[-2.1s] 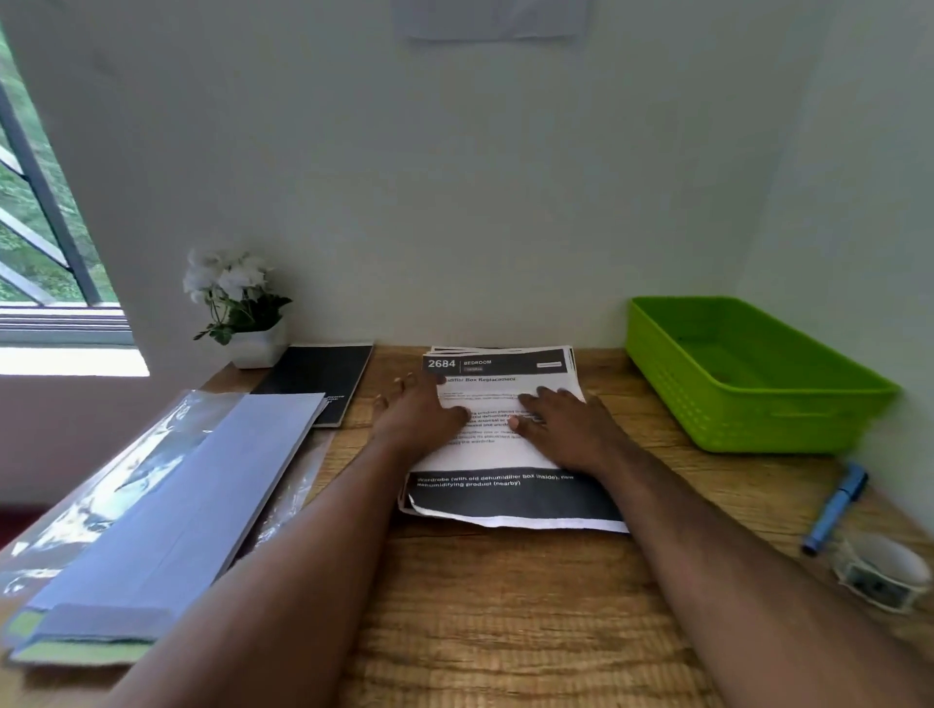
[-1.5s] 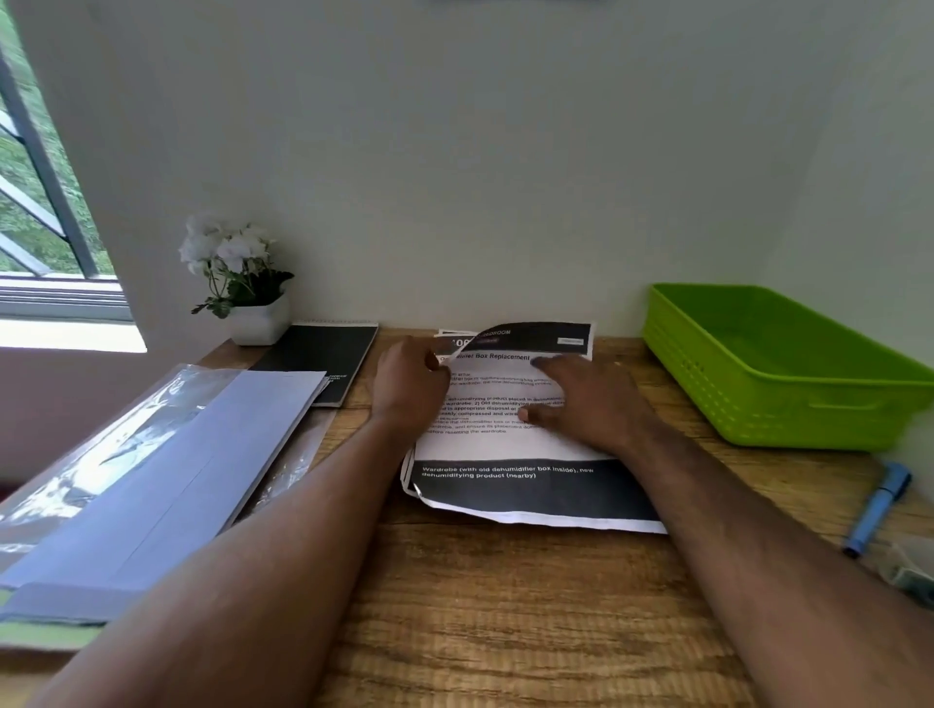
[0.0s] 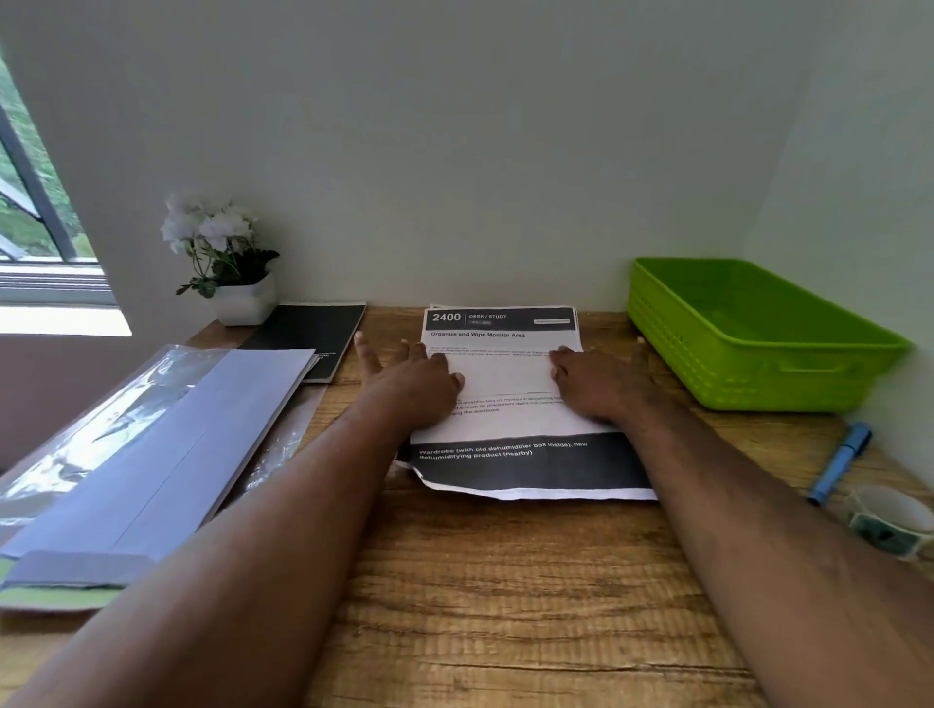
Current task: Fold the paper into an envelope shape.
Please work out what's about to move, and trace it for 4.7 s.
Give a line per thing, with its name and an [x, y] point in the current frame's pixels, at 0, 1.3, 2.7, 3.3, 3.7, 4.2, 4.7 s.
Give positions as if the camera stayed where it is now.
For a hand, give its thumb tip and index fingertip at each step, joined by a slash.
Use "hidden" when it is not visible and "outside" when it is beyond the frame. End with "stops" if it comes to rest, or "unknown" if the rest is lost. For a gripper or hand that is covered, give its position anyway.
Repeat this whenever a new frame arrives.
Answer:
printed paper sheet: [508, 397] [507, 366] [512, 368] [501, 369] [500, 369] [504, 352] [501, 370]
left hand: [457, 370]/[436, 354] [473, 377]/[490, 358] [501, 372]/[486, 344] [431, 360]/[425, 313] [486, 373]/[468, 310] [467, 362]/[487, 352] [487, 370]/[488, 356]
right hand: [556, 362]/[550, 346] [548, 372]/[533, 365] [565, 365]/[567, 355] [561, 355]/[559, 336] [514, 374]/[512, 335] [539, 360]/[520, 355] [507, 370]/[505, 359]

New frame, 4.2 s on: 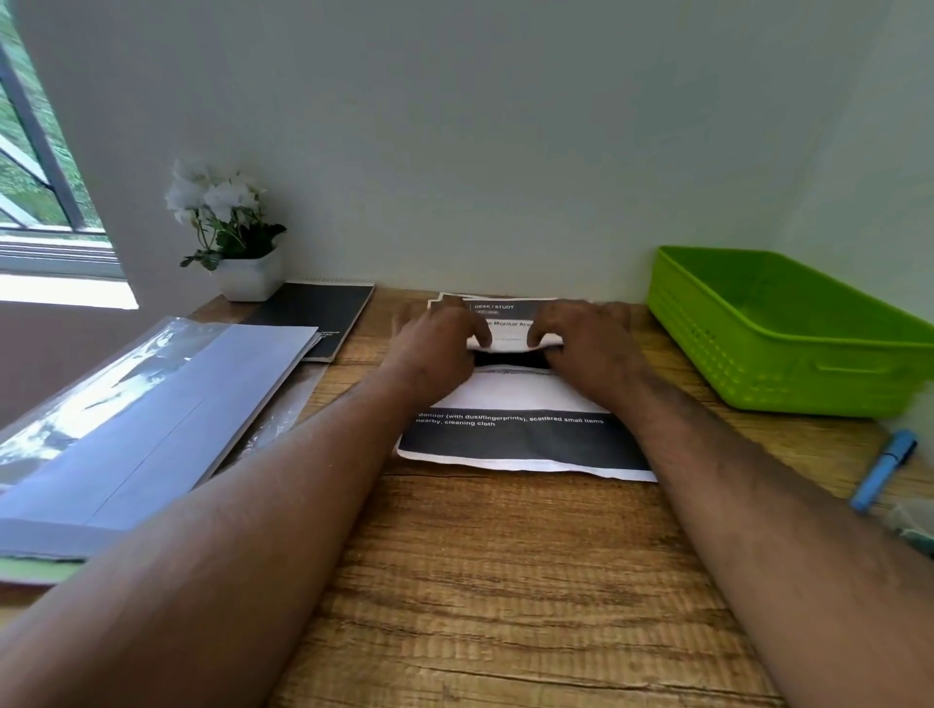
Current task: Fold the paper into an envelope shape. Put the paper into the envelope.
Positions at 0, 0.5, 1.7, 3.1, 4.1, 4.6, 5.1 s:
printed paper sheet: [511, 336] [507, 355] [518, 354] [500, 353] [478, 352] [474, 352] hidden
long white envelope: [163, 423] [163, 423] [163, 423] [163, 423] [150, 428] [166, 393] [380, 329]
left hand: [471, 346]/[493, 336] [493, 355]/[494, 341] [503, 351]/[504, 328] [410, 357]/[438, 323] [321, 343]/[282, 310] [347, 326]/[295, 289] [512, 391]/[587, 252]
right hand: [548, 346]/[528, 340] [514, 356]/[512, 344] [534, 353]/[531, 336] [571, 353]/[558, 312] [480, 360]/[482, 331] [478, 360]/[483, 332] [545, 277]/[523, 297]

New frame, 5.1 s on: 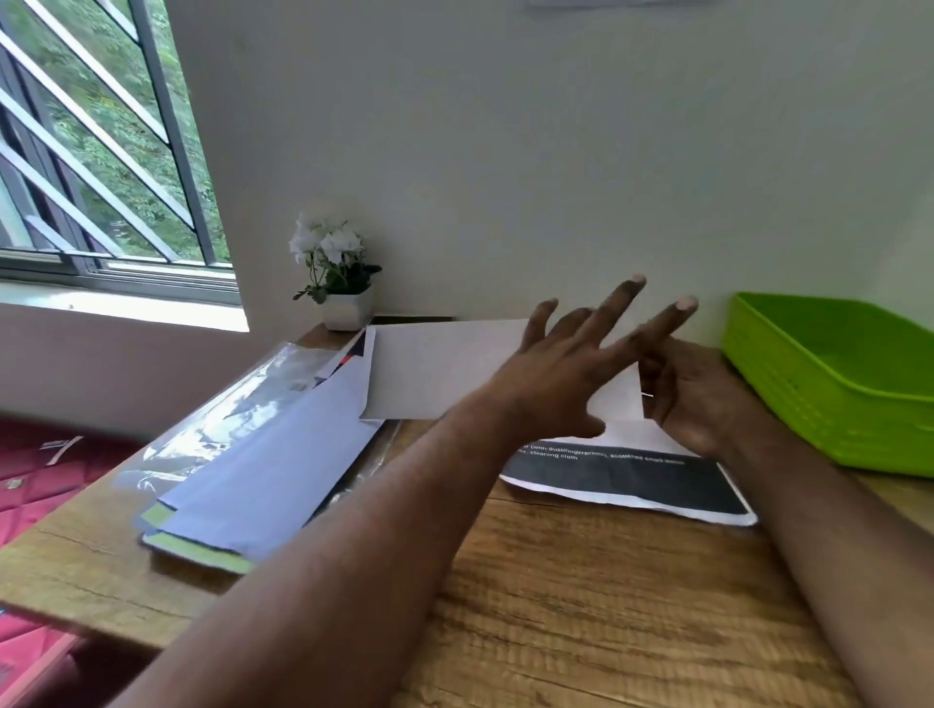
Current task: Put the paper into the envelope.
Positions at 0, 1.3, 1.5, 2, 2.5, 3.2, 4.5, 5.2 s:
long white envelope: [496, 369] [558, 345] [538, 350] [494, 352] [505, 357] [541, 354] [505, 313] [452, 322]
left hand: [594, 429]/[676, 305] [500, 313]/[544, 281] [518, 327]/[532, 262] [575, 407]/[601, 285] [572, 401]/[617, 291] [550, 404]/[585, 278] [471, 272]/[508, 296] [452, 291]/[455, 305]
right hand: [630, 324]/[607, 341] [679, 315]/[704, 297] [649, 329]/[658, 324] [623, 355]/[620, 335] [627, 359]/[625, 346] [639, 370]/[633, 339] [583, 354]/[584, 330] [610, 415]/[625, 368]

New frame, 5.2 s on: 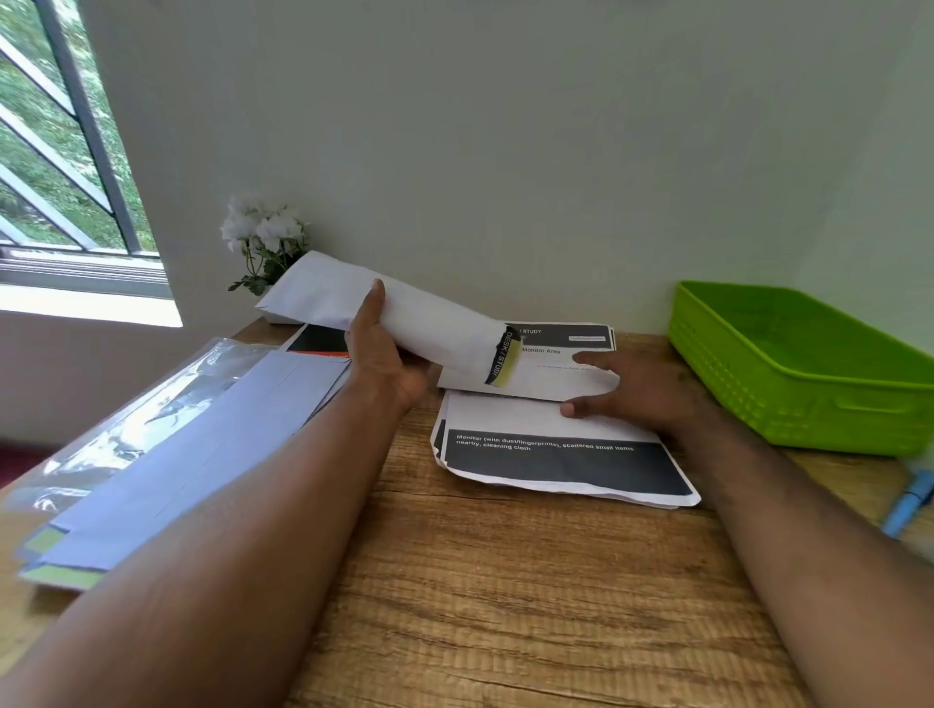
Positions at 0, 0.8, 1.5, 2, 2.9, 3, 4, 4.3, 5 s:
printed paper sheet: [537, 380] [581, 289] [545, 350] [532, 361] [516, 370] [522, 361] [530, 365] [546, 360] hidden
long white envelope: [394, 314] [347, 311] [329, 295] [343, 299] [392, 303] [390, 304] [402, 301] [422, 294] [424, 289]
left hand: [394, 282]/[399, 296] [356, 262]/[337, 299] [354, 261]/[322, 289] [369, 267]/[346, 281] [444, 306]/[409, 299] [439, 301]/[405, 299] [432, 290]/[438, 291] [455, 300]/[458, 296] [458, 303]/[461, 295]
right hand: [556, 405]/[572, 357] [624, 326]/[647, 306] [595, 358]/[608, 339] [580, 360]/[586, 338] [542, 360]/[570, 332] [549, 358]/[582, 333] [547, 377]/[563, 355] [543, 363]/[562, 347] [537, 342]/[550, 327]

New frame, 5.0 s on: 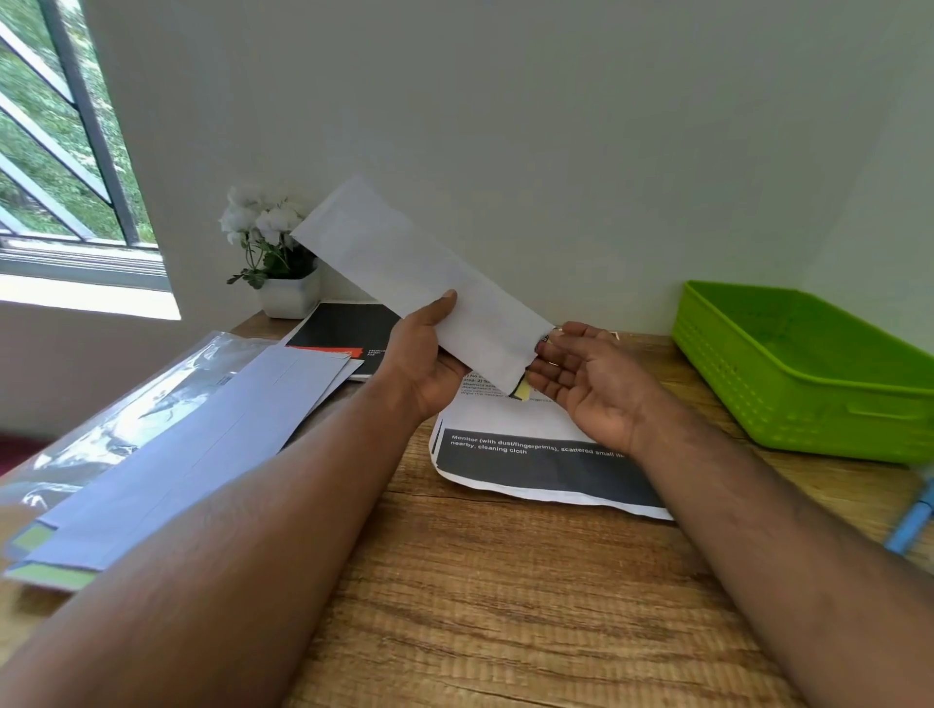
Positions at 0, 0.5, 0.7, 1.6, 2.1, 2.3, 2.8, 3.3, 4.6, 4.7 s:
long white envelope: [426, 285] [441, 296] [497, 333] [519, 412] [534, 407] [530, 418] [559, 405] [561, 405] [567, 411] [573, 412]
left hand: [461, 300]/[464, 292] [470, 301]/[472, 294] [496, 323]/[500, 323] [535, 385]/[541, 368] [533, 356]/[503, 328] [520, 375]/[507, 345] [571, 462]/[559, 451] [554, 447]/[574, 453] [547, 438]/[540, 436] [580, 458]/[578, 453]
right hand: [541, 341]/[555, 325] [550, 331]/[564, 335] [566, 305]/[559, 339] [575, 335]/[577, 339] [592, 335]/[629, 301] [539, 393]/[531, 375] [562, 387]/[559, 389] [573, 412]/[577, 416] [602, 480]/[617, 471] [600, 480]/[616, 471]

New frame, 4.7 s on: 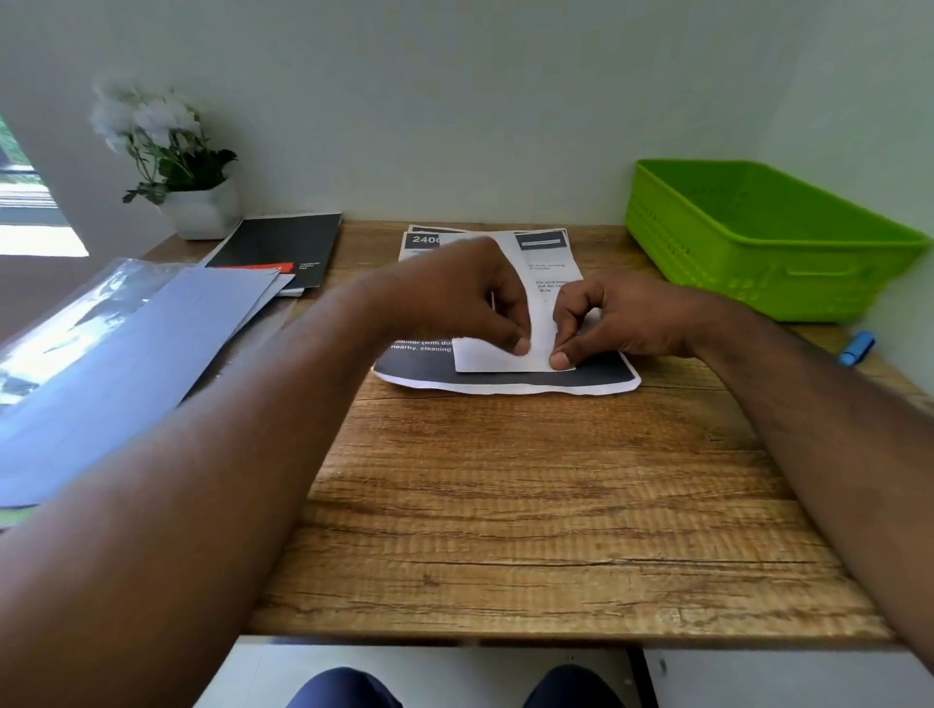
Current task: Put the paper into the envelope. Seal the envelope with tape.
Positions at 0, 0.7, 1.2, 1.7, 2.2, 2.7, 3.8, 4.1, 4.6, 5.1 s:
long white envelope: [511, 295] [515, 290] [463, 192] [487, 217] [471, 314] [444, 312] [454, 307] stops
roll of clear tape: [887, 410] [887, 410] [887, 410] [887, 410] [887, 410] [887, 410] [843, 382] [580, 243] [523, 259] [501, 248]
left hand: [525, 346]/[522, 341] [530, 353]/[557, 345] [379, 153]/[380, 162] [319, 157]/[337, 185] [369, 267]/[342, 227] [532, 310]/[516, 275] [647, 347]/[655, 283] [592, 302]/[556, 184] [537, 293]/[526, 229] [516, 267]/[505, 218]
right hand: [547, 366]/[562, 355] [561, 360]/[546, 351] [578, 251]/[603, 212] [618, 224]/[625, 210] [567, 316]/[576, 266] [539, 312]/[536, 283] [806, 423]/[784, 352] [565, 256]/[570, 221] [537, 257]/[537, 239] [536, 246]/[535, 238]

